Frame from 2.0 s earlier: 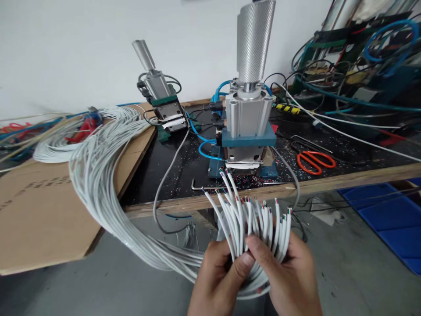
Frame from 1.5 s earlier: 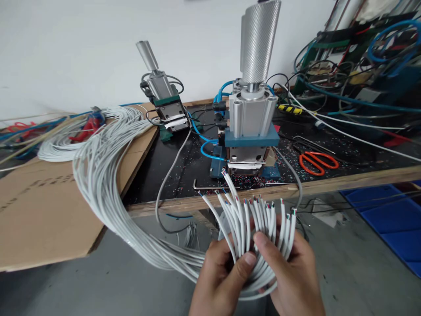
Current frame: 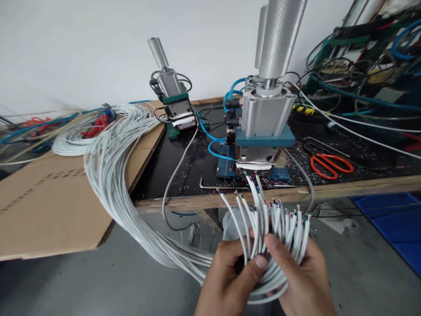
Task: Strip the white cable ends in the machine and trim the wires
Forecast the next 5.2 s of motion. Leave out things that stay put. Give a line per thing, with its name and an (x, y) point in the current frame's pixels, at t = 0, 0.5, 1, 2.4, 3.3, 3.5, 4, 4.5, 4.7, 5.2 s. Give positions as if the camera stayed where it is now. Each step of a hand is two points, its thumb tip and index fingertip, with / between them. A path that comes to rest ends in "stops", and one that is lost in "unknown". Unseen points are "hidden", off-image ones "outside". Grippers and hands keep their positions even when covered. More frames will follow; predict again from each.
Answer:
bundle of white cables: (132, 224) (131, 224) (132, 221) (132, 220) (132, 220) (131, 218) (126, 213) (126, 210) (126, 214) (129, 210)
left hand: (262, 259)/(259, 247) (262, 259)/(259, 245) (256, 253)/(256, 249) (261, 258)/(258, 243) (267, 253)/(268, 260) (267, 255)/(268, 245) (273, 264)/(271, 261) (275, 270)/(268, 281) (277, 284)/(269, 293) (259, 302)/(255, 259)
right hand: (267, 231)/(265, 228) (267, 231)/(264, 227) (268, 230)/(260, 226) (272, 232)/(262, 224) (267, 234)/(262, 225) (266, 229)/(267, 220) (289, 239)/(306, 215) (299, 249)/(297, 234) (303, 255)/(299, 248) outside

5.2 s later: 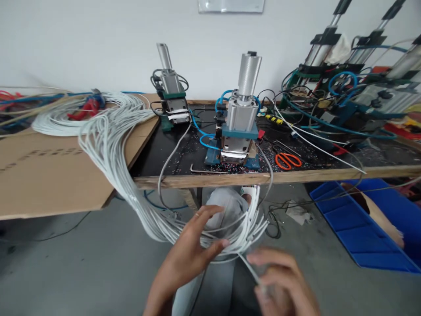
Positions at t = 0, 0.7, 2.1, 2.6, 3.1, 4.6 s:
single white cable: (254, 273) (265, 235) (235, 232) (233, 218) (189, 192) (228, 229)
left hand: (227, 238)/(227, 215) (227, 257)/(235, 251) (211, 237)/(215, 244) (235, 215)/(240, 215) (189, 180)/(180, 188) (216, 230)/(225, 230)
right hand: (269, 271)/(266, 279) (282, 224)/(281, 227) unknown

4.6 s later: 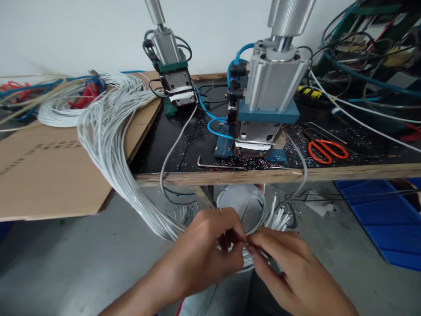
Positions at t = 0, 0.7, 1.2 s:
single white cable: (245, 246) (239, 265) (250, 243)
left hand: (230, 246)/(242, 250) (235, 270)/(240, 265) (248, 227)/(243, 243)
right hand: (252, 250)/(247, 261) (246, 260)/(249, 281) (249, 237)/(234, 241)

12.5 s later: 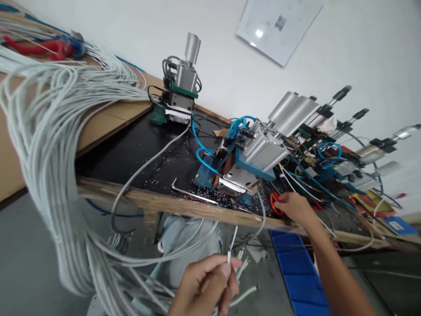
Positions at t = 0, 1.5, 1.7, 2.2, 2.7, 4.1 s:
single white cable: (229, 259) (246, 281) (247, 282) (248, 281) (240, 274) hidden
orange-handled scissors: (277, 202) (268, 304) (270, 305) (283, 304) hidden (289, 204)
left hand: (235, 261)/(243, 267) (246, 283)/(254, 306) (246, 281)/(253, 303) (247, 281)/(256, 306) (246, 271)/(249, 285) outside
right hand: (273, 197)/(276, 198) (257, 304)/(272, 314) (260, 303)/(274, 313) (268, 294)/outside unknown

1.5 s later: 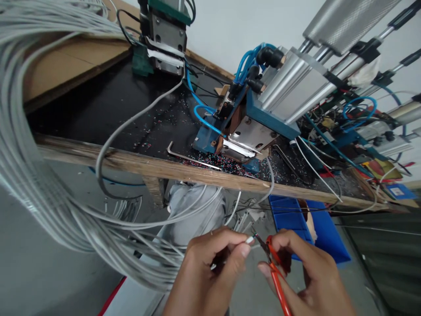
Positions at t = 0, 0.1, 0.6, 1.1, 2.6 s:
orange-handled scissors: (274, 262) (275, 263) (288, 261) hidden (304, 165)
left hand: (250, 243)/(256, 262) (250, 241)/(256, 259) (250, 241)/(258, 262) (251, 234)/(252, 244) (185, 287)/(195, 293)
right hand: (260, 259)/(274, 266) (262, 258)/(277, 266) (271, 250)/(292, 269) unknown

